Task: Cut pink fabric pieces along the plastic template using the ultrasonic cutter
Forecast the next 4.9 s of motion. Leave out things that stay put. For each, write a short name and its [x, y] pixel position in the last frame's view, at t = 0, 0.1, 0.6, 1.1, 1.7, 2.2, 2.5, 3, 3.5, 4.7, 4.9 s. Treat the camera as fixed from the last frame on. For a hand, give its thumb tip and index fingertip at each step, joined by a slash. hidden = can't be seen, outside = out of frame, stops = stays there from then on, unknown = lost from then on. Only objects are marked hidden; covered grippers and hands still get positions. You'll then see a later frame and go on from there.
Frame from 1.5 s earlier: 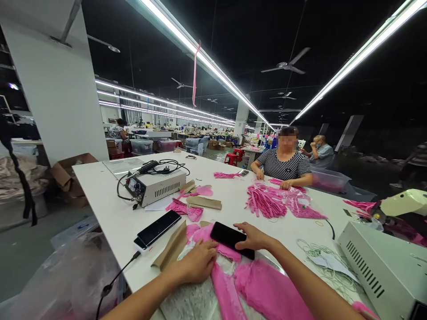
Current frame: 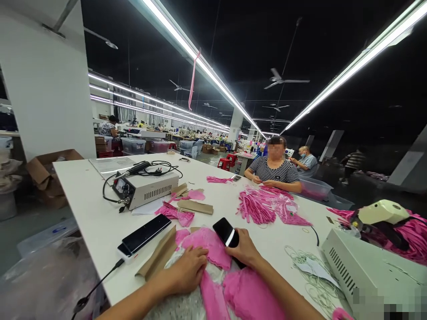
black smartphone: [230, 237] [237, 236] [258, 248] stops
layered pink fabric piece: [213, 298] [213, 298] [213, 298] outside [220, 301] [226, 220] [211, 242] [216, 248] [214, 243] stops
pink lace piece: hidden hidden hidden hidden hidden hidden hidden hidden [266, 301] outside outside
left hand: [202, 270]/[205, 275] [202, 270]/[206, 274] [200, 267]/[205, 270] [219, 278]/[219, 278] [204, 257]/[203, 258] [209, 214]/[208, 209] [199, 237]/[200, 235] [204, 251]/[206, 256] [252, 298]/[251, 291] outside [241, 312]/[244, 311]
right hand: [228, 240]/[230, 231] [235, 239]/[237, 232] [232, 258]/[232, 252] [225, 293]/[227, 294] [234, 305]/[240, 310] [236, 219]/[235, 221] [225, 254]/[221, 260] [251, 254]/[246, 256] outside outside outside

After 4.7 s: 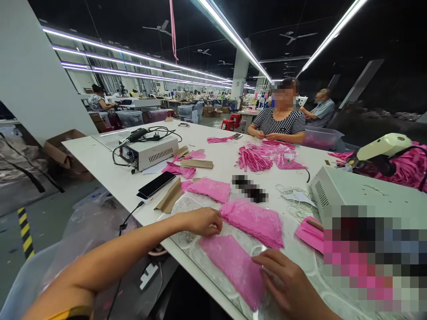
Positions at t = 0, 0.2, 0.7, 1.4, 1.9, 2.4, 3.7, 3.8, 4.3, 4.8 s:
pink lace piece: hidden [252, 217] [253, 216] [251, 215] [248, 217] [302, 243] outside stops
pink mesh fabric piece: hidden hidden hidden hidden hidden hidden hidden hidden [335, 248] [344, 253]
left hand: [217, 234]/[219, 238] [231, 223]/[233, 223] [236, 223]/[238, 218] [237, 221]/[240, 217] [245, 213]/[251, 199] [294, 228]/[303, 219] [295, 248]/[302, 247] [308, 246]/[314, 243] [323, 244]/[322, 238] [339, 251]/[334, 249]
right hand: [262, 270]/[249, 262] [257, 235]/[249, 231] [253, 228]/[248, 227] [254, 229]/[249, 228] [239, 203]/[243, 209] [346, 240]/[346, 243] [367, 281]/[357, 271] [356, 274]/[350, 263] [356, 259]/[345, 259] [356, 256]/[347, 259]

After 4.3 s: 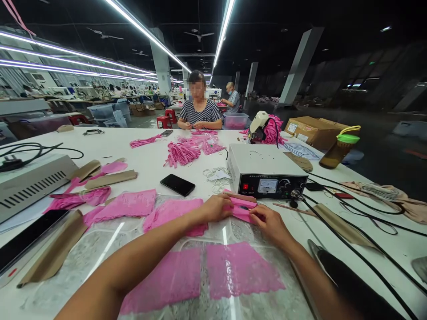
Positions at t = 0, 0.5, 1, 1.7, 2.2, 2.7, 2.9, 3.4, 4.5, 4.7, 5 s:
pink mesh fabric piece: [242, 212] [247, 212] [243, 208] [232, 224] [233, 240] [241, 258] [242, 260] [235, 265] [242, 270] stops
pink mesh fabric piece: hidden hidden hidden hidden hidden hidden hidden [228, 263] [167, 286] stops
left hand: [235, 212]/[235, 207] [244, 213]/[242, 212] [242, 204]/[239, 199] [232, 207]/[238, 211] [216, 222]/[221, 224] [222, 274]/[222, 279] [222, 275]/[223, 281] [226, 257]/[226, 268] [156, 278]/[163, 262] [151, 284]/[162, 265] [147, 285]/[158, 266]
right hand: [251, 213]/[248, 216] [251, 211]/[249, 216] [250, 212]/[246, 210] [239, 213]/[236, 209] [242, 222]/[234, 223] [271, 260]/[260, 264] [271, 266]/[261, 264] [249, 264]/[241, 255] [203, 255]/[205, 262] [206, 259]/[208, 263] [202, 252]/[202, 257]

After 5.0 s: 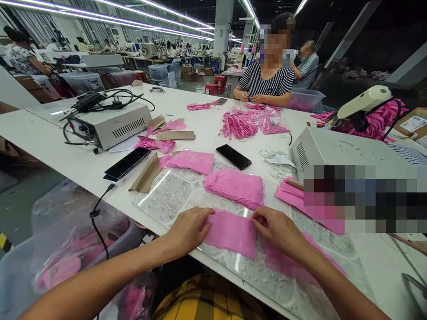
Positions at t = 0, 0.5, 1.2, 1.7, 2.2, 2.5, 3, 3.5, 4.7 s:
pink mesh fabric piece: [297, 259] [297, 259] [297, 259] [297, 259] [297, 259] [297, 259] [313, 249] [324, 252] [339, 255]
pink mesh fabric piece: [231, 231] [231, 225] [228, 230] [225, 231] [226, 230] [224, 217] stops
left hand: [206, 224]/[214, 214] [211, 239]/[215, 236] [201, 240]/[208, 234] [194, 232]/[198, 234] [194, 230]/[198, 233] [193, 230]/[200, 232] [274, 250]/[274, 255] [277, 242]/[276, 248] [279, 248]/[278, 253]
right hand: [257, 220]/[256, 224] [255, 241]/[255, 251] [258, 250]/[253, 255] [257, 251]/[252, 255] [256, 254]/[250, 261] [272, 258]/[262, 261] [340, 275]/[331, 269] [339, 269]/[333, 273] [353, 279]/[346, 284]

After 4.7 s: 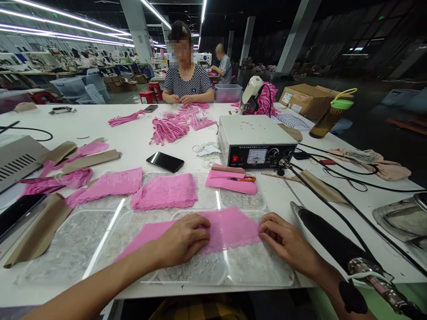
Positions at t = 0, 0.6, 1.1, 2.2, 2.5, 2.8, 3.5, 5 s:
pink mesh fabric piece: [229, 227] [240, 225] [233, 225] stops
black handheld ultrasonic cutter: [332, 242] [332, 242] [332, 242] [337, 245] [348, 240] [389, 240] [363, 243] hidden
left hand: [206, 239]/[209, 243] [223, 243]/[237, 236] [227, 241]/[239, 238] [242, 244]/[258, 241] [241, 244]/[255, 241] [243, 244]/[254, 242] [244, 246]/[255, 242] [193, 242]/[207, 245]
right hand: [262, 231]/[260, 238] [265, 229]/[262, 236] [271, 232]/[268, 239] [298, 233]/[321, 222] [309, 223]/[342, 217] [365, 222]/[375, 221] [367, 251]/[344, 235] unknown

